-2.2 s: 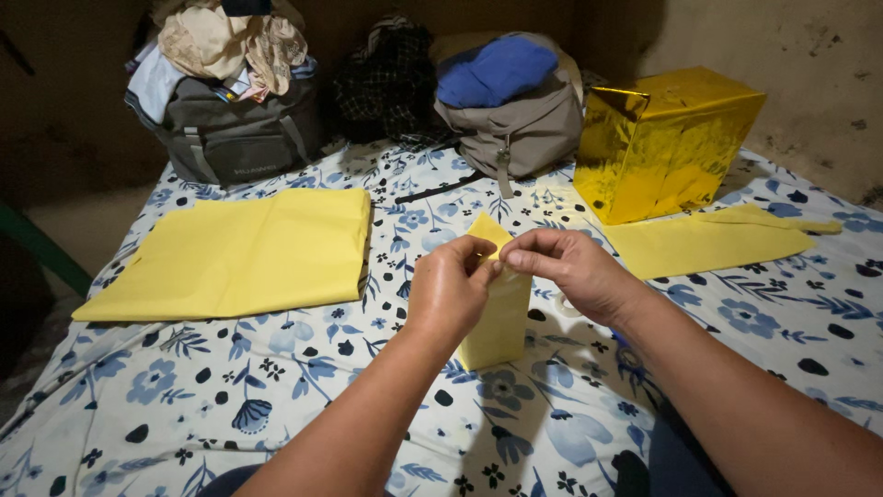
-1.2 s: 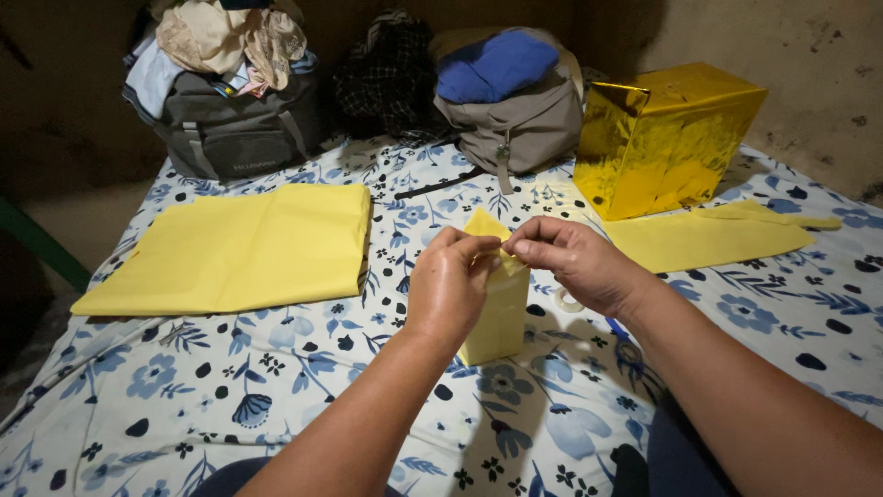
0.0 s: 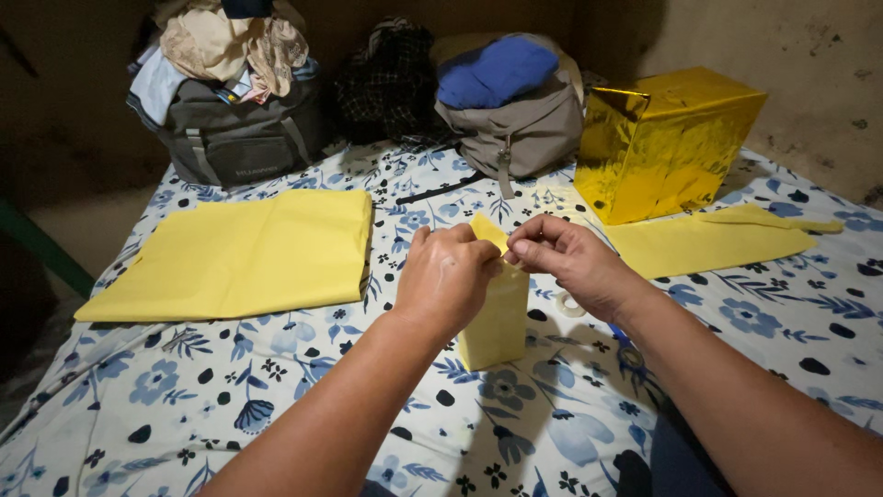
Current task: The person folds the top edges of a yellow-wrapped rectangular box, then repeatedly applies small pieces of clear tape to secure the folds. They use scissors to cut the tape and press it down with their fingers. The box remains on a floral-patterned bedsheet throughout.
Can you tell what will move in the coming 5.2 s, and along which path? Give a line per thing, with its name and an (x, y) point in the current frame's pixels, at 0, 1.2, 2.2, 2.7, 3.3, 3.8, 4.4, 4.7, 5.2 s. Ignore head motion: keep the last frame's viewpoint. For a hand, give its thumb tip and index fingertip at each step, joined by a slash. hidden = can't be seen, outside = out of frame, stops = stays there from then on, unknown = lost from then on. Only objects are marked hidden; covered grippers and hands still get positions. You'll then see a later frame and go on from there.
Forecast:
left hand: (496, 265)/(493, 261) (494, 261)/(490, 256) (495, 237)/(485, 228) (492, 255)/(487, 244) (490, 253)/(495, 249) (498, 253)/(495, 242) (478, 269)/(470, 263) (485, 273)/(477, 266) (490, 280)/(464, 270)
right hand: (519, 244)/(511, 246) (528, 235)/(523, 238) (532, 255)/(530, 256) (529, 253)/(526, 255) (550, 239)/(545, 242) (523, 233)/(518, 233) (520, 239)/(516, 241) (520, 241)/(517, 245) (527, 240)/(524, 243)

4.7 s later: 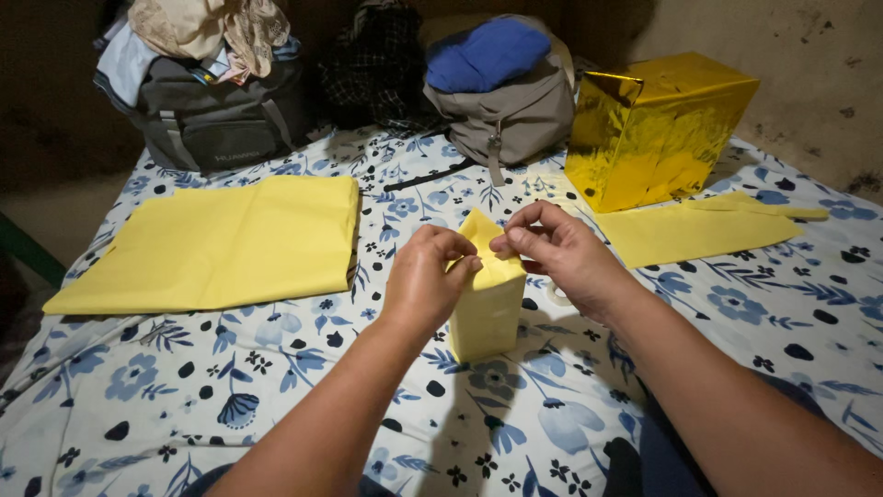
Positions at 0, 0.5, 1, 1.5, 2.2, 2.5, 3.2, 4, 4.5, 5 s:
left hand: (477, 263)/(469, 257) (482, 271)/(455, 261) (495, 273)/(458, 276) (478, 264)/(464, 273) (482, 263)/(464, 260) (484, 269)/(473, 252) (488, 267)/(471, 260) (486, 271)/(489, 259) (485, 275)/(488, 254) (480, 266)/(477, 263)

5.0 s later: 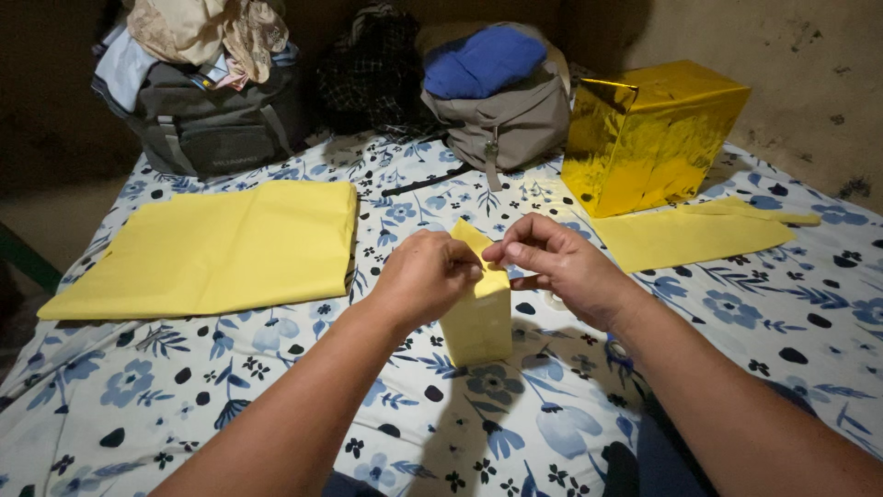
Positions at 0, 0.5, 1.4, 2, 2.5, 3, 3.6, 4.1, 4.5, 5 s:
left hand: (473, 273)/(470, 270) (479, 270)/(478, 271) (468, 290)/(468, 277) (483, 280)/(460, 267) (484, 280)/(460, 263) stops
right hand: (509, 246)/(505, 252) (515, 246)/(510, 251) (518, 244)/(514, 250) (519, 237)/(517, 240) (508, 253)/(505, 244) (508, 245)/(501, 236) (500, 257)/(491, 241) (497, 256)/(487, 239) (491, 265)/(481, 213) (492, 269)/(472, 214)

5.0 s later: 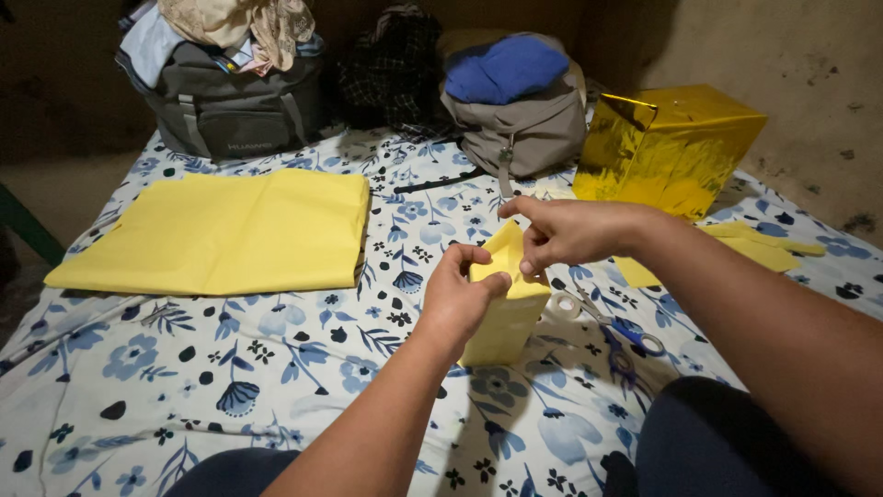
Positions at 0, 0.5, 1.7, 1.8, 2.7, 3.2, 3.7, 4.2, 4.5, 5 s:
left hand: (508, 280)/(487, 260) (507, 279)/(488, 260) (507, 274)/(489, 260) (507, 276)/(489, 261) (502, 273)/(480, 259) (511, 273)/(490, 257) (497, 258)/(468, 240) (502, 247)/(489, 243) (495, 241)/(491, 244) (496, 237)/(495, 240)
right hand: (520, 272)/(502, 216) (518, 266)/(494, 219) (515, 280)/(504, 225) (516, 281)/(514, 229) (511, 286)/(524, 269) (509, 257)/(511, 240) (512, 250)/(503, 242) (517, 246)/(509, 235) (517, 243)/(513, 228) (515, 248)/(511, 227)

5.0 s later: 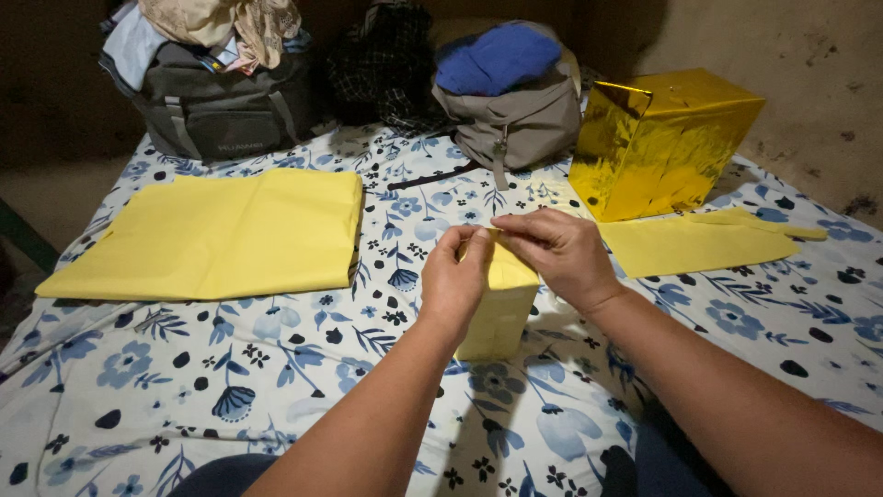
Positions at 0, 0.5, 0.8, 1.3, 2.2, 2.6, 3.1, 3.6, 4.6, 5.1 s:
left hand: (485, 231)/(485, 234) (489, 228)/(493, 232) (483, 228)/(492, 234) (492, 227)/(491, 228) (487, 232)/(490, 226) (494, 231)/(491, 228) (494, 264)/(475, 236) (492, 259)/(484, 245) (497, 275)/(482, 240) (500, 277)/(493, 250)
right hand: (504, 242)/(499, 220) (510, 234)/(505, 220) (511, 240)/(501, 224) (509, 233)/(503, 219) (505, 234)/(497, 230) (502, 236)/(498, 229) (510, 254)/(505, 243) (514, 266)/(509, 252) (527, 255)/(519, 251) (527, 254)/(524, 254)

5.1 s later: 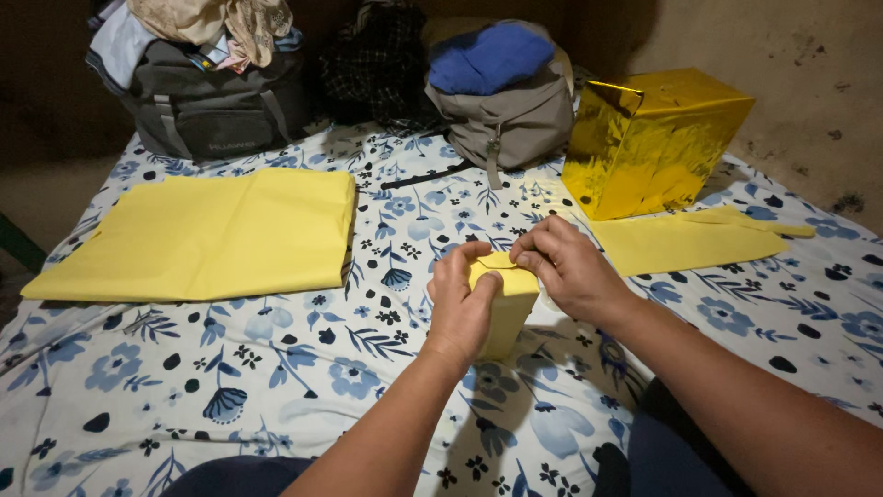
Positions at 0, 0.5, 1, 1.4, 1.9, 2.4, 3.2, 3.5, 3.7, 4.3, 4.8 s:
small box wrapped in yellow paper: (494, 305) (494, 306) (493, 308) (493, 308) (490, 306) (492, 305) (491, 308) (486, 310) (474, 321) (462, 309) (473, 302)
left hand: (495, 280)/(487, 253) (493, 275)/(485, 253) (493, 281)/(491, 257) (488, 272)/(491, 261) (478, 269)/(485, 261) (475, 286)/(482, 257) (501, 282)/(487, 262) (497, 287)/(483, 265) (483, 289)/(470, 270) (470, 280)/(459, 273) (483, 274)/(470, 263)
right hand: (522, 257)/(519, 256) (521, 263)/(515, 260) (520, 258)/(515, 258) (524, 269)/(513, 271) (524, 261)/(515, 259) (512, 286)/(507, 270) (512, 277)/(501, 258) (502, 271)/(495, 262) (487, 278)/(481, 271) (520, 253)/(508, 244) (577, 273)/(571, 273)

